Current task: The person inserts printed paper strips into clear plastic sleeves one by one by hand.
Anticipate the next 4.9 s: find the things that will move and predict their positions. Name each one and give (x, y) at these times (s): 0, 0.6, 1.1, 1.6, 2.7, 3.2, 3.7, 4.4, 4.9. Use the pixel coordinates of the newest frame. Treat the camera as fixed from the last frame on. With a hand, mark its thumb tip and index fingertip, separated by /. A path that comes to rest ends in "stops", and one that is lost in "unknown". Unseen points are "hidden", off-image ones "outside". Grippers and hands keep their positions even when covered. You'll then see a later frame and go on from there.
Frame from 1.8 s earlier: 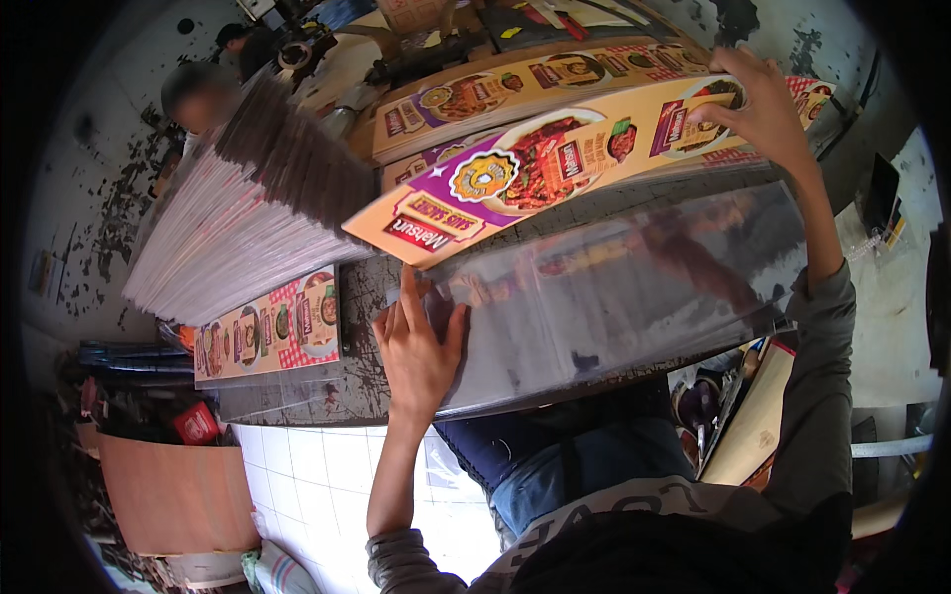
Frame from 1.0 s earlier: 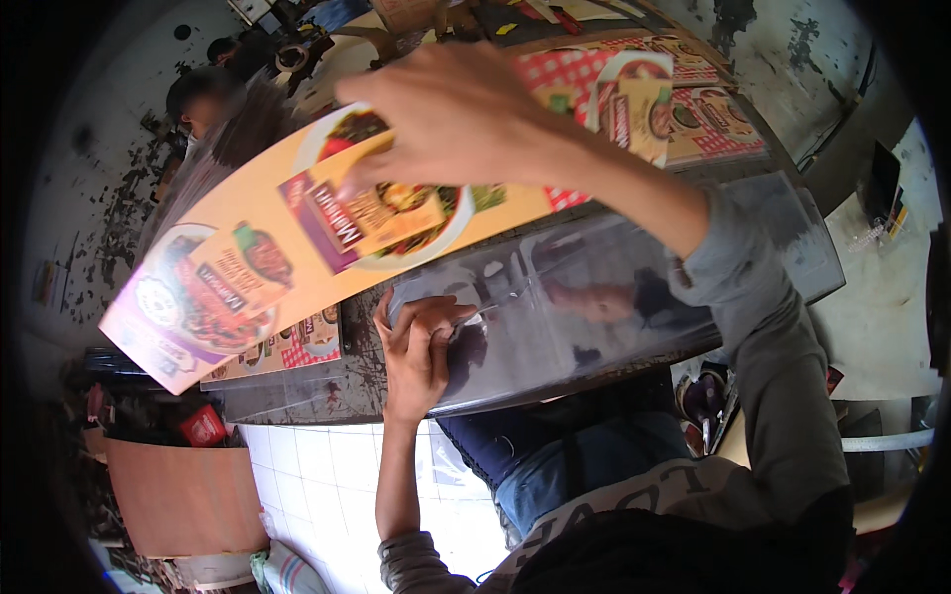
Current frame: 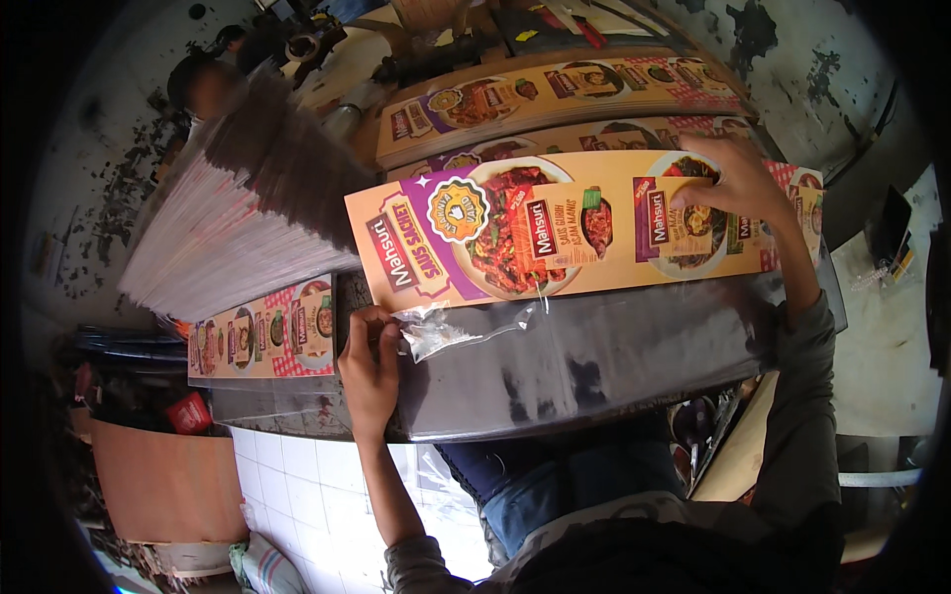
printed orange paper strip: (606, 223) (608, 219) (611, 233) (609, 255) (603, 263) (604, 273) (605, 278) stops
left hand: (385, 325)/(382, 310) (379, 324)/(372, 310) (382, 324)/(373, 311) (381, 325)/(371, 310) (528, 306)/(506, 229) (520, 304)/(503, 243) (507, 298)/(501, 241) (509, 298)/(500, 246) (510, 298)/(494, 241)
right hand: (676, 205)/(686, 164) (667, 173)/(689, 149) (662, 189)/(685, 166) (649, 215)/(662, 194) (655, 301)/(642, 216) (655, 306)/(645, 224) (655, 308)/(646, 228) (657, 301)/(647, 228) (655, 295)/(651, 214)

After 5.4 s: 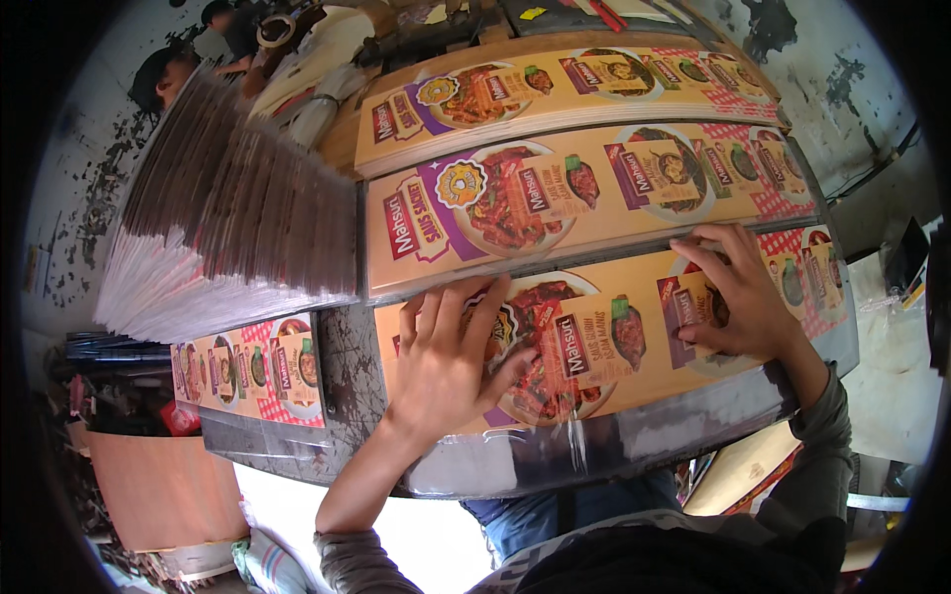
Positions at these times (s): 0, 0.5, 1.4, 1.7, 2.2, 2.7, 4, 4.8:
printed orange paper strip: (627, 330) (626, 328) (625, 333) (625, 336) (629, 332) (626, 327) (626, 340) (631, 363)
left hand: (518, 355)/(500, 282) (518, 351)/(495, 282) (511, 336)/(499, 287) (510, 334)/(498, 285) (507, 323)/(490, 281) (446, 360)/(430, 308) (416, 348)/(405, 308) (422, 341)/(404, 313)
right hand: (680, 336)/(684, 248) (678, 338)/(681, 246) (683, 332)/(680, 251) (683, 332)/(681, 254) (686, 313)/(684, 247) (796, 262)/(802, 221) (803, 255)/(810, 231) (803, 258)/(812, 244)

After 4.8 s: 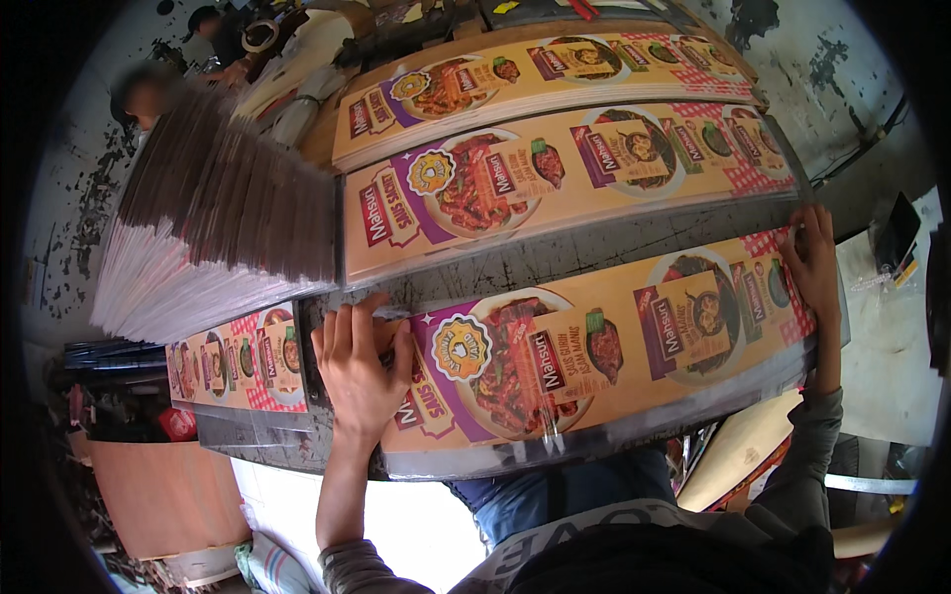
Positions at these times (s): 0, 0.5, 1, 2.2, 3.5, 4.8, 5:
printed orange paper strip: (606, 342) (608, 342) (609, 338) (607, 337) (611, 361) stops
left hand: (400, 326)/(381, 298) (418, 340)/(401, 325) (430, 348)/(405, 324) (405, 335)/(395, 332) (404, 331)/(394, 339) (354, 451)/(360, 435) (346, 433)/(364, 433)
right hand: (785, 235)/(795, 220) (783, 239)/(791, 224) (773, 251)/(795, 224) (785, 242)/(798, 237) (784, 231)/(801, 232) (826, 275)/(826, 263) (838, 276)/(834, 261)

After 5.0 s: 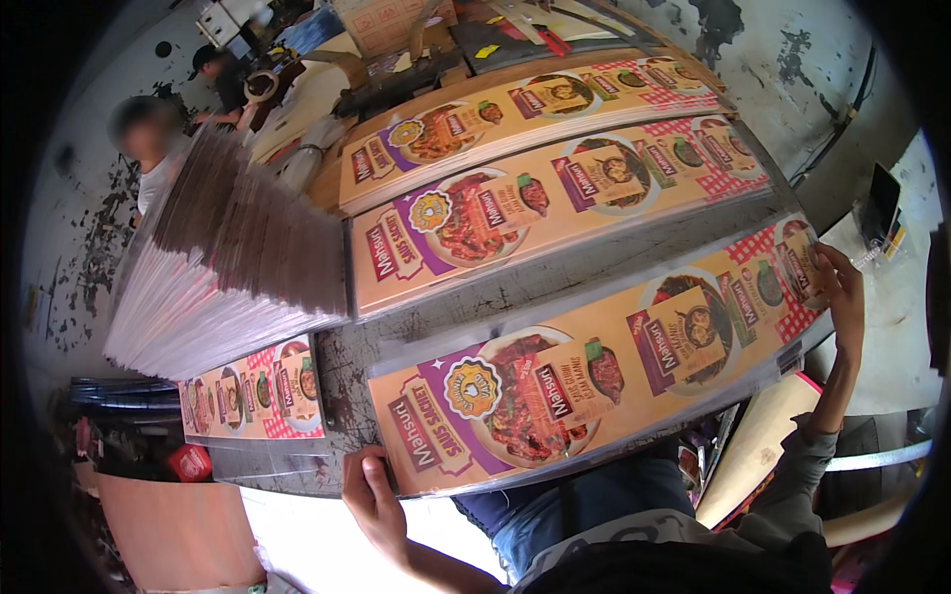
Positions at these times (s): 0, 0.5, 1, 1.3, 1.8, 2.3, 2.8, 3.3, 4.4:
printed orange paper strip: (609, 367) (613, 366) (592, 257) (544, 198) stops
clear plastic sleeve: (609, 367) (613, 366) (592, 257) (544, 198) stops
printed orange paper strip: (505, 108) (505, 108) (505, 108) (505, 108) (505, 108) (510, 112) (592, 235) (593, 263) (344, 298)
left hand: (362, 457)/(379, 458) (400, 455)/(386, 441) (348, 426)/(295, 381) (412, 312)/(364, 261) (459, 297)/(470, 244) (454, 294)/(468, 239) (431, 307)/(425, 271) (452, 401)/(440, 375) (420, 408)/(435, 409)
right hand: (822, 258)/(817, 246) (859, 249)/(835, 228) (854, 166)/(830, 138) (744, 137)/(741, 135) (543, 149)/(537, 91) (545, 141)/(555, 104) (662, 245)/(653, 204) (639, 259)/(601, 172) (315, 291)/(342, 208)

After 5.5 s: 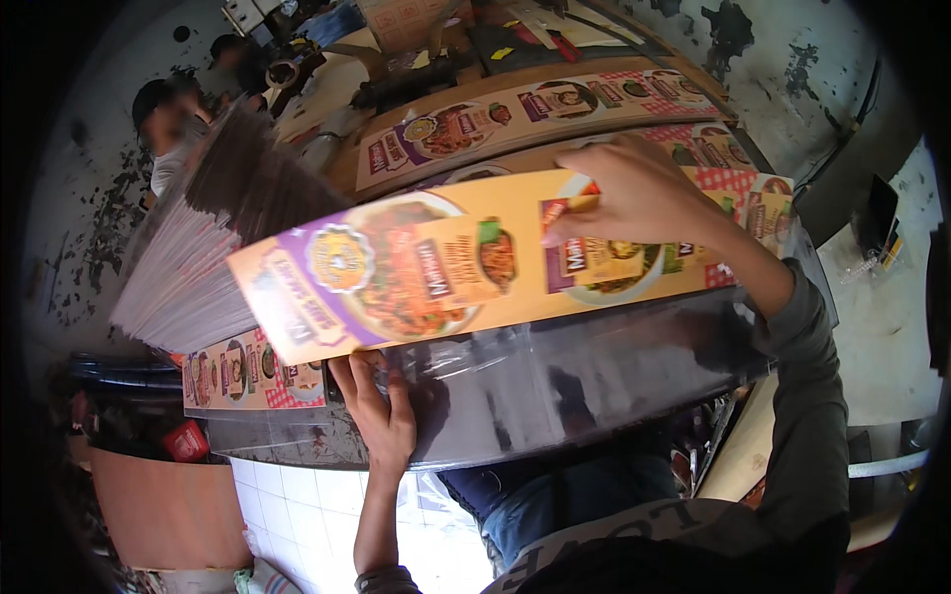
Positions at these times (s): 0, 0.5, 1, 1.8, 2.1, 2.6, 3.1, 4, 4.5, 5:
printed orange paper strip: (523, 249) (599, 260) (597, 251) (589, 247) (589, 252) stops
left hand: (393, 376)/(382, 366) (386, 360)/(368, 338) (370, 351)/(358, 338) (362, 351)/(351, 336) (361, 352)/(353, 342) stops
right hand: (554, 237)/(592, 185) (632, 251)/(665, 208) (635, 241)/(666, 199) (626, 233)/(656, 193) (625, 240)/(649, 195) (618, 243)/(645, 203) (618, 243)/(642, 201) (622, 249)/(645, 209) (623, 244)/(642, 202) (628, 244)/(653, 207)

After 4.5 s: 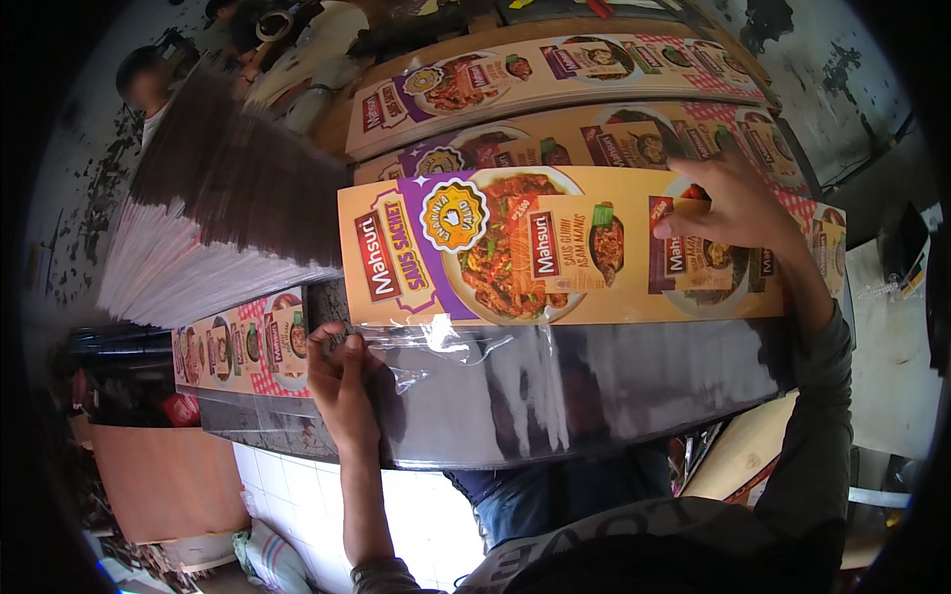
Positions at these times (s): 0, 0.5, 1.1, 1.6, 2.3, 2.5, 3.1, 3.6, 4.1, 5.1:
printed orange paper strip: (615, 245) (615, 246) (616, 246) (619, 246) (622, 246) (622, 245) (610, 273) (608, 285) (609, 297) (612, 323)
clear plastic sleeve: (594, 386) (594, 386) (595, 387) (596, 387) (591, 385) (594, 387) (606, 378) (606, 378) (606, 378) (613, 365)
left hand: (351, 339)/(339, 328) (354, 336)/(339, 326) (357, 335)/(339, 334) (353, 336)/(335, 338) (355, 333)/(339, 340) (354, 331)/(343, 337) (402, 338)/(372, 299) (481, 334)/(450, 254) (463, 325)/(439, 265) (456, 320)/(431, 293)
right hand: (655, 234)/(679, 186) (661, 235)/(692, 194) (666, 239)/(696, 194) (668, 242)/(695, 191) (676, 246)/(694, 196) (676, 240)/(680, 189) (695, 289)/(701, 199) (717, 308)/(735, 212) (719, 305)/(737, 210) (719, 306)/(738, 229)

